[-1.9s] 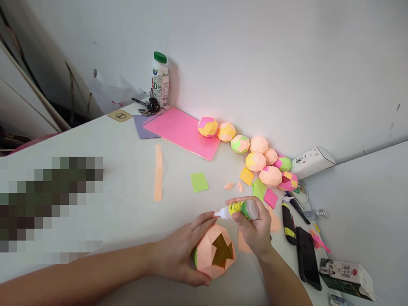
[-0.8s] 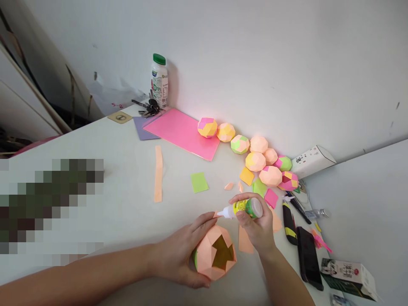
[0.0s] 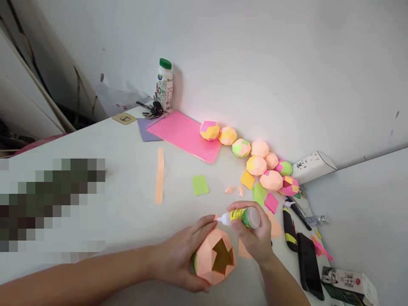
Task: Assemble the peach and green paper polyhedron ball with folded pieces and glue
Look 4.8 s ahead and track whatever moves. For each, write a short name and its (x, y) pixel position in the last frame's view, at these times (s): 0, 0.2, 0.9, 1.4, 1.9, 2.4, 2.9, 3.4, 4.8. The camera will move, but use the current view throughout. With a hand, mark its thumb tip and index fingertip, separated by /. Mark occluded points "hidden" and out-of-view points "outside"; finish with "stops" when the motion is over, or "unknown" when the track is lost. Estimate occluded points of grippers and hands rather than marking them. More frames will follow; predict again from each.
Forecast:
peach and green open paper ball: (214, 257) (215, 256) (214, 256) (214, 257) (214, 258) (214, 258) (215, 257) (215, 257) (216, 265)
left hand: (204, 296)/(217, 221) (205, 296)/(218, 221) (204, 298)/(218, 222) (205, 296)/(217, 222) (205, 297)/(218, 222) (204, 299)/(217, 223) (206, 296)/(219, 223) (205, 298)/(219, 223) outside/(219, 224)
right hand: (235, 218)/(238, 209) (235, 218)/(239, 209) (231, 219)/(235, 208) (236, 214)/(238, 207) (235, 214)/(237, 208) (235, 214)/(237, 209) (235, 213)/(237, 207) (235, 214)/(237, 208) (247, 224)/(235, 214)

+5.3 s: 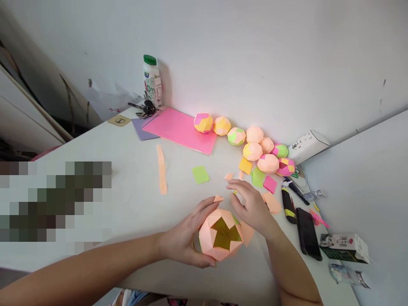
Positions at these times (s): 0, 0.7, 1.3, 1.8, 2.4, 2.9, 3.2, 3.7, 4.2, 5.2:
peach and green open paper ball: (221, 234) (220, 232) (216, 215) (215, 214) (214, 213) (212, 210) stops
folded peach paper piece: (219, 199) (219, 198) (223, 210) (223, 212) (221, 217) (219, 213) stops
left hand: (214, 271)/(220, 204) (214, 264)/(221, 201) (216, 236)/(214, 191) (215, 234)/(213, 192) (214, 232)/(214, 190) (214, 227)/(216, 192) (215, 228)/(214, 190) stops
right hand: (235, 195)/(226, 191) (224, 197)/(226, 200) (225, 204)/(225, 209) (224, 206)/(224, 209) (222, 208)/(223, 215) (221, 205)/(221, 210) (219, 205)/(221, 213) (218, 201)/(218, 211) (215, 208)/(218, 216) (215, 207)/(219, 215)

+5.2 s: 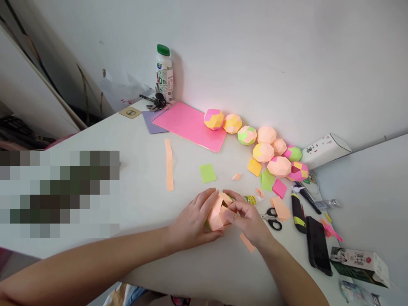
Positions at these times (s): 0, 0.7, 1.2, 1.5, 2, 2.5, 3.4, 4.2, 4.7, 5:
peach and green open paper ball: (220, 212) (220, 211) (220, 211) (220, 210) (223, 220) (226, 236) (214, 240) (213, 220) stops
folded peach paper piece: (225, 215) (224, 214) (224, 213) (225, 213) (240, 199) (238, 208) (219, 201) (208, 189) (211, 197) (211, 197)
left hand: (221, 231)/(221, 192) (220, 230)/(221, 191) (220, 229)/(220, 190) (221, 229)/(220, 190) (222, 240)/(224, 195) (222, 263)/(235, 213) (218, 200)/(216, 207) (205, 190)/(208, 192) (206, 202)/(210, 198) (206, 202)/(211, 197)
right hand: (223, 211)/(226, 220) (223, 211)/(226, 220) (222, 209)/(225, 221) (223, 212)/(225, 220) (240, 197)/(241, 211) (238, 206)/(240, 209) (234, 214)/(230, 207) (225, 241)/(222, 210) (208, 245)/(215, 244) (210, 243)/(212, 247)

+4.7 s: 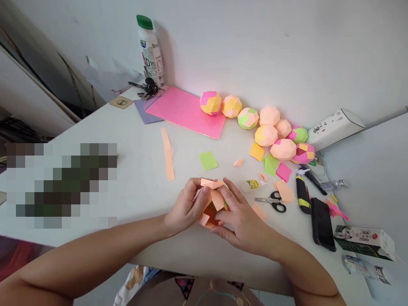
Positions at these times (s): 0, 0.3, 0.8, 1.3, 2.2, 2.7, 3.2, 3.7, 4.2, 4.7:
small glue bottle with yellow label: (252, 184) (252, 184) (252, 184) (252, 184) (252, 184) (252, 180) (251, 178) (263, 187) (263, 175) (256, 177)
folded peach paper piece: (212, 184) (211, 183) (211, 183) (213, 179) (211, 181) (210, 182) (211, 182) (213, 184) (213, 182) (209, 172)
small folded peach paper scrap: (263, 177) (263, 177) (263, 177) (263, 177) (263, 177) (252, 182) (240, 188) (224, 195) (227, 183) (219, 179)
left hand: (207, 188)/(210, 185) (206, 188)/(212, 184) (208, 187)/(211, 183) (211, 178)/(211, 185) (206, 184)/(209, 183) (206, 185)/(210, 184) (207, 185)/(212, 184) (210, 186)/(214, 187) (208, 183)/(215, 186) (205, 173)/(211, 176)
right hand: (211, 229)/(219, 228) (214, 227)/(216, 230) (215, 226)/(219, 230) (219, 210)/(220, 213) (215, 209)/(215, 214) (250, 188)/(239, 176) (258, 185)/(245, 174) (266, 191)/(267, 175) (266, 175)/(266, 167) (259, 179)/(258, 169)

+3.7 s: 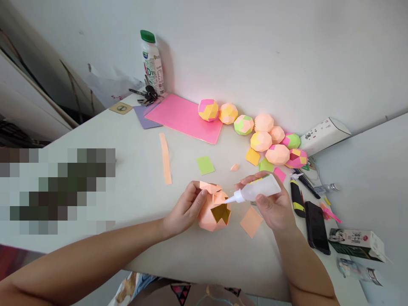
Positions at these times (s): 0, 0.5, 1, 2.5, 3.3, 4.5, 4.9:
small glue bottle with yellow label: (256, 189) (256, 178) (250, 180) (249, 198) (246, 207) (245, 203) (245, 203)
folded peach paper piece: (210, 187) (209, 185) (205, 176) (213, 187) (214, 198) stops
small folded peach paper scrap: (220, 197) (222, 186) (215, 183) (209, 175) stops
left hand: (207, 189)/(210, 190) (205, 186)/(211, 189) (202, 177)/(208, 180) (209, 189)/(212, 191) (207, 202)/(213, 201) stops
right hand: (259, 193)/(260, 178) (259, 178)/(259, 171) (253, 182)/(252, 173) (246, 203)/(251, 191) (241, 216)/(248, 200) (242, 211)/(249, 196) (242, 211)/(247, 195)

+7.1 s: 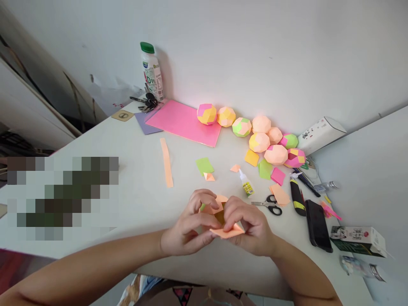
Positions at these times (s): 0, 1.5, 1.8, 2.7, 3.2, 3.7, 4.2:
peach and green open paper ball: (214, 212) (219, 207) stops
folded peach paper piece: (228, 231) (228, 204) (228, 204) (225, 204) (226, 205) stops
left hand: (217, 236)/(222, 225) (218, 229)/(225, 187) (218, 228)/(225, 187) (216, 225)/(224, 185) (216, 223)/(224, 186) (217, 222)/(226, 189) (218, 225)/(225, 189)
right hand: (225, 236)/(227, 234) (227, 207)/(226, 203) (227, 206)/(227, 203) (224, 208)/(227, 206) (227, 201)/(233, 205) (227, 205)/(235, 212) (229, 207)/(228, 202)

